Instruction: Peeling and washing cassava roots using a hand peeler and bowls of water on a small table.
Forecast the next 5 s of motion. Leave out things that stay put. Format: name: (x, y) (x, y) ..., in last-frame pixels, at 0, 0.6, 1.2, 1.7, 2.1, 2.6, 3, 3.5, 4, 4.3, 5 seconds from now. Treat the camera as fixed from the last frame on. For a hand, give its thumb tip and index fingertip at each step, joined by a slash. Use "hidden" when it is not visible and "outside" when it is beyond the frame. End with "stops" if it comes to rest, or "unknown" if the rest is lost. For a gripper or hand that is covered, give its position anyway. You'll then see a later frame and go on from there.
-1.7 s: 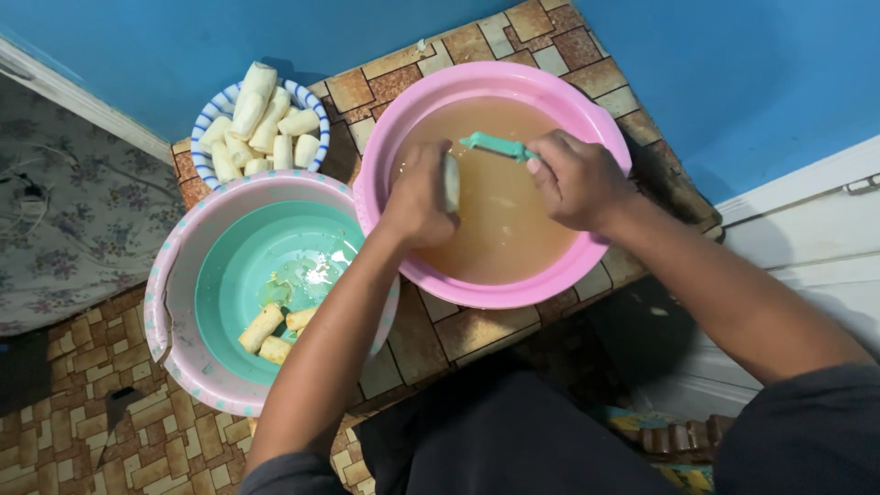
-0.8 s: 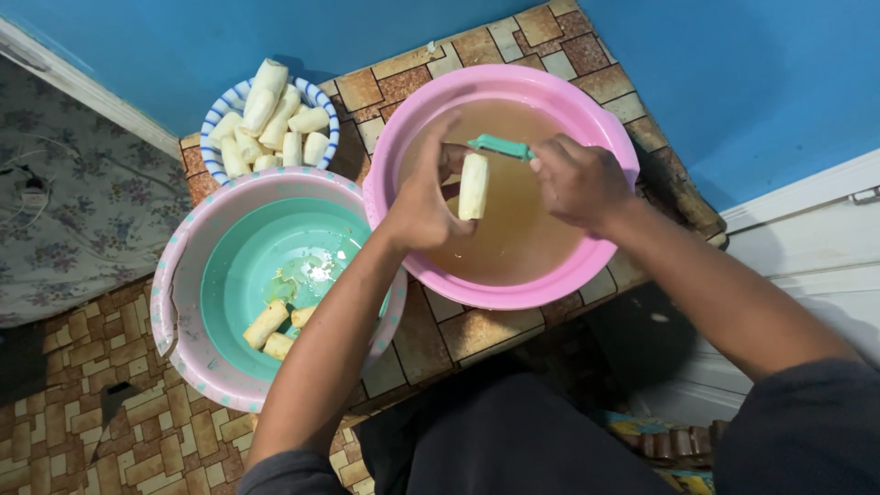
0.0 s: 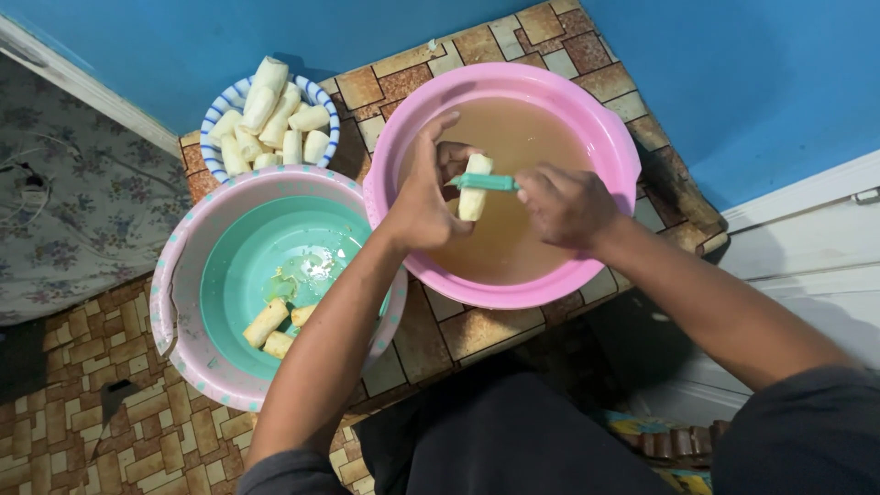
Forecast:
teal hand peeler: (498, 183) (543, 192) (516, 163) (511, 164) (496, 204) (497, 196) (517, 156) (518, 156) (496, 186) (502, 181) (524, 152)
short peeled cassava piece: (474, 188) (468, 205) (469, 171) (479, 193) (478, 181) (477, 185) (479, 195) (463, 211) (473, 178) stops
left hand: (471, 220)/(450, 113) (465, 240)/(471, 179) (471, 201)/(465, 131) (481, 221)/(478, 141) (480, 213)/(481, 139) (482, 219)/(481, 150) (481, 235)/(479, 164) (463, 246)/(462, 190) (478, 214)/(473, 138) (481, 222)/(480, 148) (480, 220)/(476, 146)
right hand: (527, 196)/(521, 188) (554, 197)/(554, 194) (548, 179)/(547, 161) (537, 179)/(547, 181) (526, 211)/(532, 215) (527, 202)/(538, 211) (546, 175)/(552, 175) (544, 172)/(549, 162) (528, 198)/(530, 199) (536, 190)/(536, 197) (552, 174)/(555, 164)

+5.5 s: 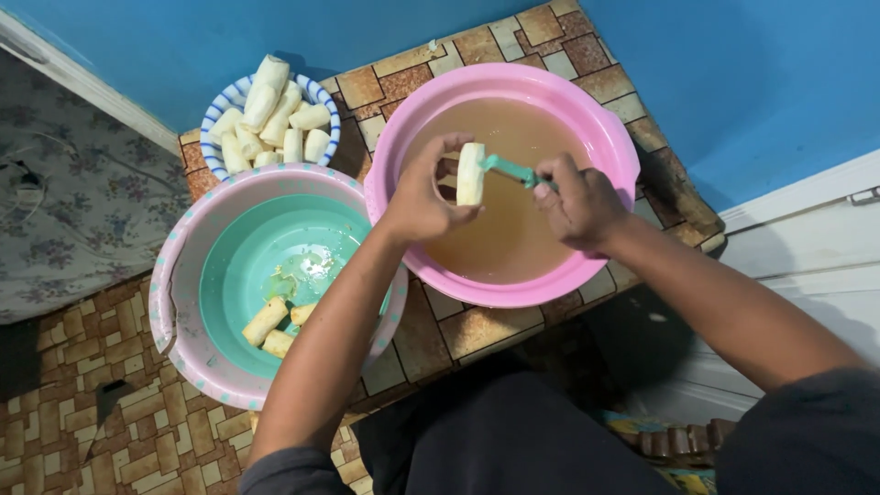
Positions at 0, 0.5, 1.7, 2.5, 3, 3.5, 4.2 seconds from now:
teal hand peeler: (520, 172) (494, 200) (510, 185) (535, 146) (567, 198) (502, 185) (502, 179)
short peeled cassava piece: (470, 175) (473, 178) (478, 187) (482, 203) (456, 190) (470, 169) (477, 189)
left hand: (479, 207)/(466, 136) (483, 215)/(474, 145) (484, 222)/(485, 152) (480, 234)/(482, 162) (460, 223)/(455, 164) (475, 201)/(468, 133) (479, 226)/(483, 156)
right hand: (541, 190)/(541, 181) (510, 205)/(503, 204) (533, 199)/(538, 196) (558, 160)/(564, 158) (598, 209)/(598, 216) (531, 196)/(538, 196) (527, 190)/(537, 194)

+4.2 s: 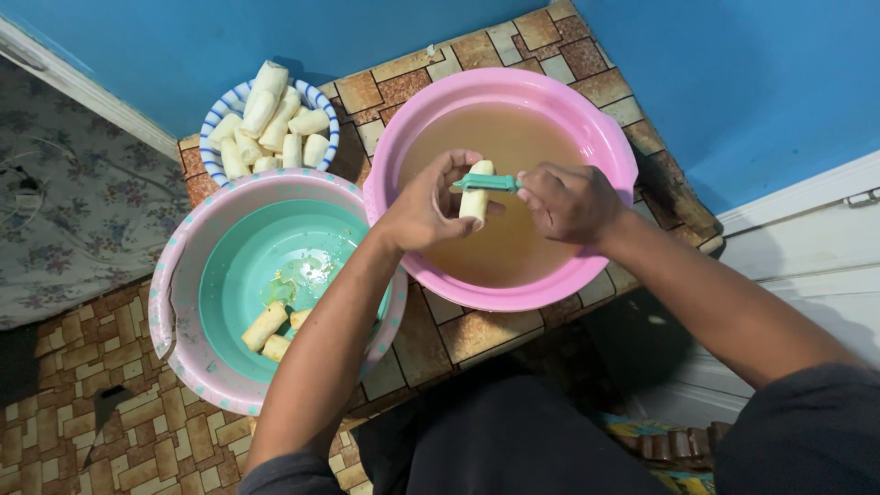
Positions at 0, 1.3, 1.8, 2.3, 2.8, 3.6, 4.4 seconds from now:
teal hand peeler: (500, 183) (501, 192) (516, 163) (497, 200) (501, 206) (545, 176) (491, 203)
short peeled cassava piece: (476, 194) (470, 179) (479, 198) (484, 191) (482, 188) (465, 219) (472, 181)
left hand: (478, 230)/(482, 160) (473, 209)/(469, 140) (481, 232)/(488, 160) (483, 227)/(483, 148) (485, 226)/(482, 149) (466, 249)/(460, 196) (472, 214)/(473, 145)
right hand: (525, 194)/(536, 198) (528, 207)/(529, 205) (538, 184)/(542, 177) (524, 215)/(526, 211) (524, 217)/(526, 213) (560, 181)/(560, 174) (518, 214)/(510, 206)

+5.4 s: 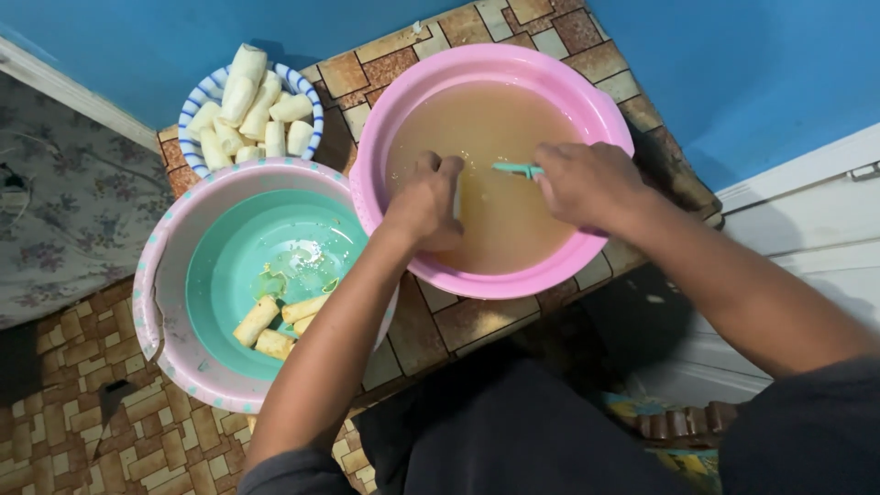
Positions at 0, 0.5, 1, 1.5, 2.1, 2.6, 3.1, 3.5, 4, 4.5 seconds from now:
teal hand peeler: (524, 169) (534, 141) (483, 187) (516, 126) (509, 148) (489, 189) (520, 125) (498, 164) (530, 164) (552, 158)
short peeled cassava piece: (457, 201) (458, 171) (463, 163) (472, 182) (443, 158) (464, 162) (468, 179) (473, 185) (458, 205) (462, 174)
left hand: (455, 231)/(457, 165) (459, 202)/(458, 133) (478, 206)/(461, 121) (479, 227)/(471, 136) (454, 192)/(433, 114) (469, 202)/(455, 119) (468, 219)/(471, 136) (468, 225)/(479, 146) (444, 237)/(452, 178) (467, 208)/(465, 143)
right hand: (544, 178)/(541, 166) (560, 155)/(568, 142) (516, 192)/(517, 189) (548, 148)/(550, 134) (539, 161)/(535, 151) (517, 197)/(514, 194) (553, 149)/(551, 139) (532, 181)/(534, 178) (548, 175)/(542, 165) (579, 166)/(583, 161)

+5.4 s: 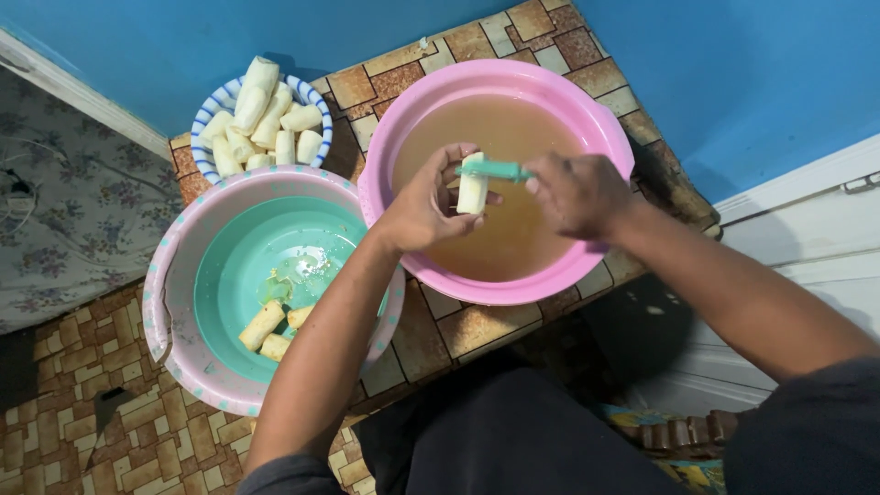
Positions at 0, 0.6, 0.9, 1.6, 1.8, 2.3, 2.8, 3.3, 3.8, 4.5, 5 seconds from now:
teal hand peeler: (506, 170) (495, 203) (508, 165) (564, 166) (546, 140) (509, 177) (491, 195) (518, 151) (521, 147) (536, 175) (511, 158)
short peeled cassava piece: (472, 187) (477, 185) (480, 196) (461, 197) (467, 185) (456, 177) (465, 178) (474, 191) (475, 188) (463, 203) (470, 180)
left hand: (478, 225)/(476, 151) (482, 230)/(477, 146) (482, 240)/(486, 159) (468, 210)/(467, 186) (476, 197)/(469, 166) (467, 186)/(440, 143) (475, 217)/(472, 152) (482, 227)/(491, 161) (490, 228)/(492, 163) (471, 233)/(463, 185) (479, 211)/(468, 151)
right hand: (538, 185)/(536, 178) (525, 213)/(525, 206) (542, 181)/(548, 179) (586, 168)/(584, 163) (571, 156)/(570, 138) (529, 195)/(530, 183) (522, 206)/(519, 198) (548, 175)/(545, 164) (547, 168)/(547, 157) (552, 183)/(552, 172) (542, 174)/(541, 161)

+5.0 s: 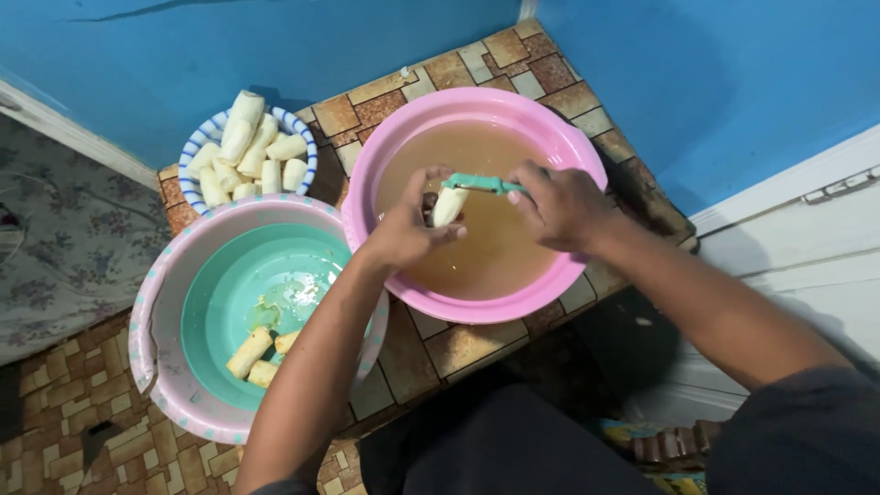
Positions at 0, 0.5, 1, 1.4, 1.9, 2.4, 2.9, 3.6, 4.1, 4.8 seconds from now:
teal hand peeler: (488, 183) (472, 178) (465, 191) (461, 222) (465, 219) (467, 214) (483, 182) (464, 228) (508, 184) (484, 167)
short peeled cassava piece: (450, 205) (445, 205) (433, 217) (434, 202) (435, 204) (435, 206) (442, 216) (444, 221) (443, 228) (432, 202)
left hand: (460, 234)/(447, 177) (460, 243)/(449, 173) (448, 260)/(437, 179) (453, 253)/(435, 175) (456, 249)/(431, 174) (458, 248)/(430, 176) (453, 258)/(437, 185) (452, 259)/(443, 190) (442, 266)/(443, 215) (451, 231)/(430, 160)
right hand: (518, 197)/(517, 184) (497, 195)/(493, 185) (485, 206)/(488, 203) (490, 225)/(482, 223) (495, 226)/(489, 220) (496, 225)/(491, 217) (511, 198)/(509, 192) (496, 232)/(502, 233) (525, 194)/(529, 183) (516, 181)/(513, 163)

